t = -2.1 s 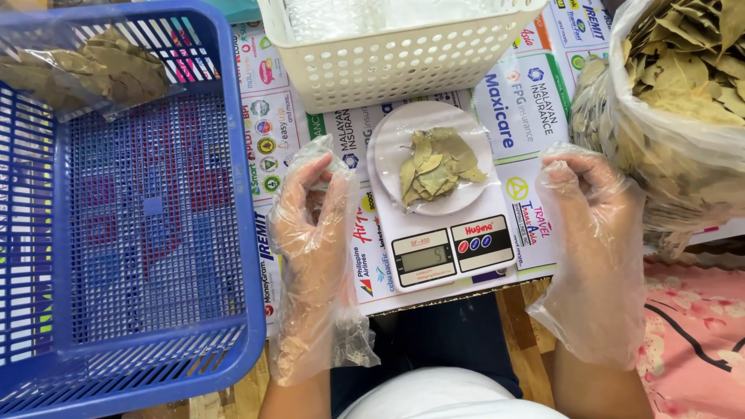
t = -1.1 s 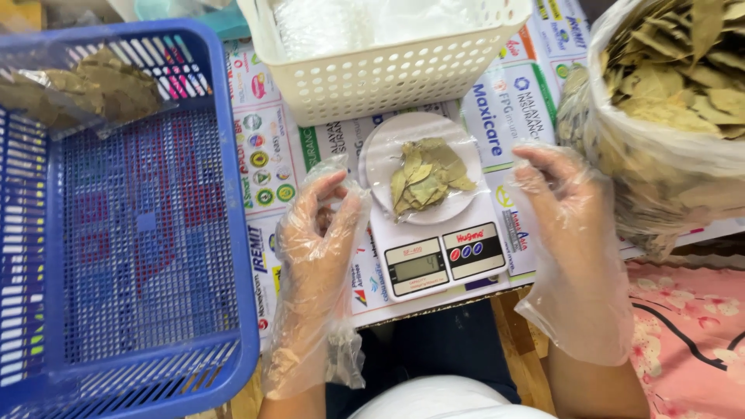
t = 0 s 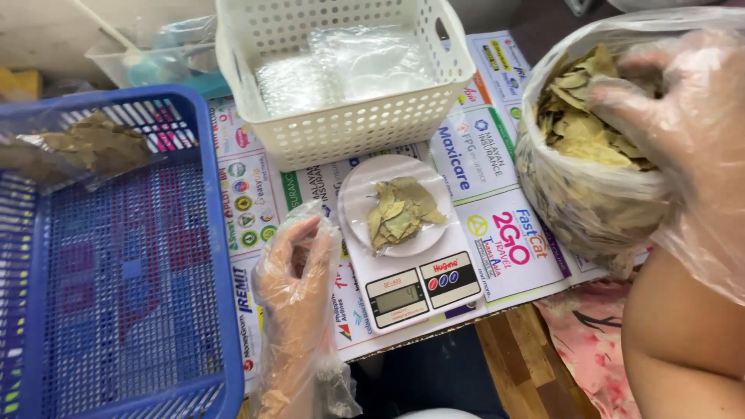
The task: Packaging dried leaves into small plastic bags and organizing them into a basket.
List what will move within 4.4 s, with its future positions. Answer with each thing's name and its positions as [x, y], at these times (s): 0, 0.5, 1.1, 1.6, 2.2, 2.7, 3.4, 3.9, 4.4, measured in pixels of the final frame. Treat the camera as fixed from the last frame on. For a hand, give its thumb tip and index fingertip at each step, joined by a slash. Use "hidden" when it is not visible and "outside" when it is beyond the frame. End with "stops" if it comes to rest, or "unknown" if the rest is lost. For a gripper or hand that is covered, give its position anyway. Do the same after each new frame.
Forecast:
large plastic sack of bay leaves: [605, 151] [605, 151] [605, 151] [605, 151] [663, 146] [662, 148] [580, 172] stops
single dried bay leaf: hidden [696, 36] [464, 207] [530, 167] outside [722, 110] [489, 205] [475, 180] [464, 178]
left hand: [330, 236]/[321, 221] [337, 233]/[330, 220] [338, 237]/[337, 228] [485, 182]/[487, 200] [681, 59]/[602, 87] [699, 60]/[634, 54] [338, 246]/[310, 219] [358, 269]/[331, 239] [375, 261]/[333, 220]
right hand: [597, 89]/[622, 64] [707, 110]/[705, 95] [485, 226]/[481, 210] [551, 190]/[533, 182] [717, 171]/[704, 138] outside/[744, 114] [519, 227]/[509, 206] [499, 192]/[496, 185] [489, 188]/[486, 181]

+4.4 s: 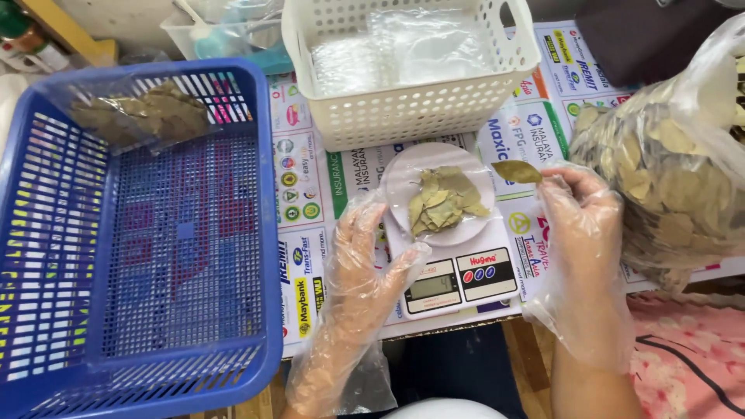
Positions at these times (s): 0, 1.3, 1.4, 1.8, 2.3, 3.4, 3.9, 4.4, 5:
small clear plastic bag of bay leaves: [445, 200] [445, 200] [445, 200] [445, 200] [429, 198] [444, 250] [446, 308] [105, 206] [205, 114]
left hand: [420, 246]/[382, 201] [376, 241]/[362, 221] [374, 240]/[362, 222] [374, 234]/[359, 215] [418, 255]/[395, 203] [429, 287]/[415, 264] [437, 402]/[361, 291] [50, 180]/[67, 192] [179, 81]/[185, 78]
right hand: [542, 185]/[541, 177] [552, 188]/[545, 177] [552, 188]/[546, 178] [552, 189]/[549, 176] [460, 200]/[463, 191] [478, 273]/[481, 257] [512, 349]/[476, 312] [577, 346]/[545, 290] [537, 322]/[523, 289]

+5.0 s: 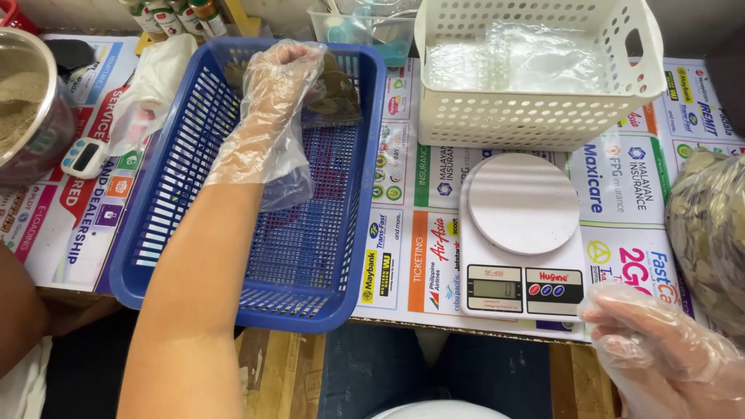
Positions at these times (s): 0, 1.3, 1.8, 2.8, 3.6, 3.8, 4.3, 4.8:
small clear plastic bag: hidden hidden hidden hidden [540, 63] [570, 51] [534, 233] [545, 256]
left hand: [318, 59]/[322, 58] [285, 123]/[255, 149] [282, 105]/[273, 105] [429, 344]/[392, 303] [478, 286]/[447, 240] [475, 267]/[448, 222] [498, 250]/[504, 249] [504, 258]/[503, 270]
right hand: [610, 335]/[600, 301] [585, 327]/[573, 301] [584, 326]/[571, 299] [554, 84]/[544, 45] [558, 76]/[559, 63] [599, 39]/[586, 26] [554, 253]/[533, 282] [603, 269]/[602, 255]

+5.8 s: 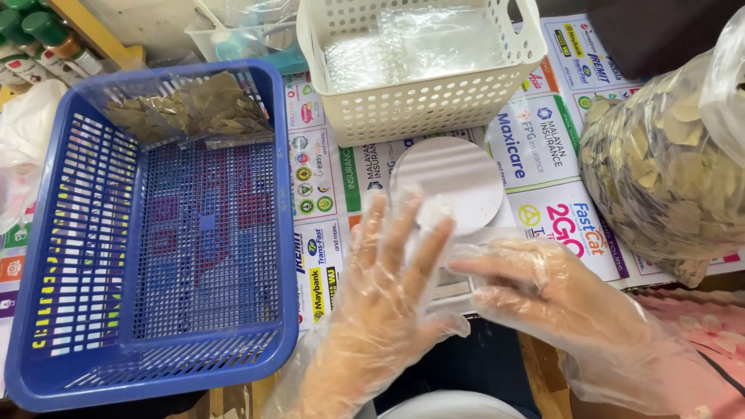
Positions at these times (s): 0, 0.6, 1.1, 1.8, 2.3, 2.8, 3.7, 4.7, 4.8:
small clear plastic bag: [448, 262] [484, 265] [474, 269] [483, 268] [472, 293] [502, 260] [569, 215] [634, 180] [629, 184]
small bunch of dried bay leaves: hidden hidden hidden hidden hidden hidden outside [729, 175] [703, 186]
left hand: [466, 315]/[449, 220] [509, 361]/[476, 198] [487, 310]/[479, 228] [473, 294]/[477, 233] [484, 347]/[481, 216] [496, 322]/[484, 214] [558, 281]/[544, 158] [626, 234]/[591, 109] [630, 238]/[590, 113]
right hand: [480, 299]/[447, 264] [512, 304]/[494, 287] [511, 284]/[500, 252] [519, 312]/[516, 264] [522, 328]/[471, 302] unknown

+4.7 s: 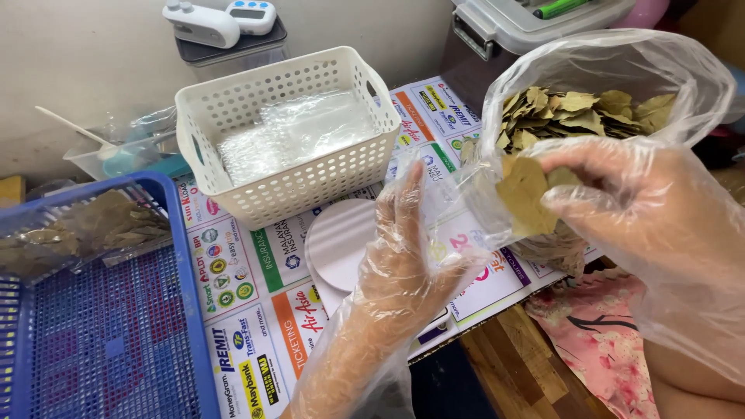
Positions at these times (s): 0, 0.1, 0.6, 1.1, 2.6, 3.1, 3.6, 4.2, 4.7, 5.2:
small clear plastic bag: [466, 215] [464, 219] [461, 224] [453, 232] [444, 232] [470, 245] [478, 242] [488, 245] [476, 231] [466, 226]
small bunch of dried bay leaves: [530, 196] [518, 206] [446, 247] [436, 256] [450, 254] [482, 264] [469, 261] [475, 264] [472, 249] [461, 244]
pinch of dried bay leaves: hidden hidden hidden hidden [434, 233] [437, 242] [431, 248] [441, 246] [433, 238] [425, 231]
handful of dried bay leaves: hidden hidden hidden hidden hidden hidden hidden [596, 85] [609, 66] [623, 84]
left hand: [477, 259]/[417, 168] [481, 261]/[419, 170] [480, 252]/[402, 175] [471, 266]/[380, 191] [495, 288]/[392, 192] [446, 264]/[460, 251] [427, 251]/[443, 251] [437, 249]/[433, 250] [430, 243]/[427, 246] [417, 235]/[417, 236]
right hand: [555, 202]/[528, 174] [553, 212]/[514, 182] [550, 157]/[549, 139] [539, 180]/[527, 133] [502, 261]/[487, 220] [553, 252]/[529, 204] [539, 179]/[531, 120] [593, 87]/[610, 70] [612, 76]/[621, 49] [637, 94]/[643, 83]

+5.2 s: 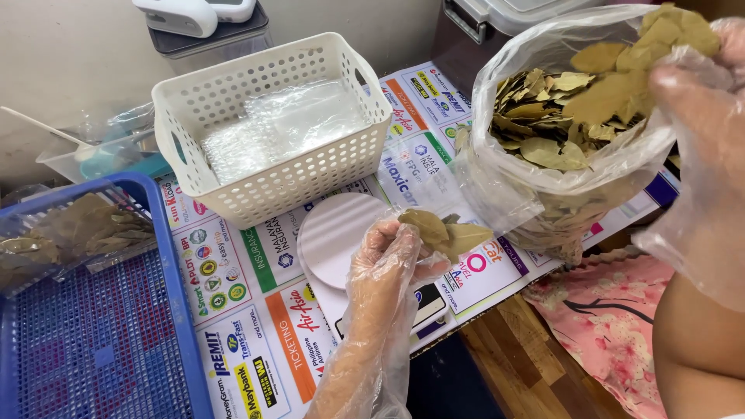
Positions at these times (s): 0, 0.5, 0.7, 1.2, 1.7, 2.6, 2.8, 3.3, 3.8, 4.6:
small clear plastic bag: [466, 221] [460, 224] [461, 226] [461, 229] [454, 241] [392, 240] [380, 229] [347, 233] [339, 242] [339, 242]
handful of dried bay leaves: [634, 68] [585, 118] [536, 162] [468, 216] [456, 244] [395, 253] [376, 238] [342, 238] [338, 246] [338, 246]
left hand: [415, 231]/[415, 232] [407, 237]/[407, 232] [407, 239]/[409, 231] [424, 241]/[435, 212] [399, 243]/[427, 218] [397, 267]/[391, 233] [315, 261]/[298, 226] [265, 267]/[266, 261] [261, 275]/[267, 269] [269, 278]/[272, 271]
right hand: [645, 76]/[651, 65] [615, 123]/[609, 87] [571, 145]/[547, 139] [491, 201]/[469, 165] [520, 195]/[502, 173] [442, 230]/[445, 222] [433, 217]/[439, 209] [386, 215]/[394, 204] [424, 216]/[424, 206] [429, 234]/[426, 226]

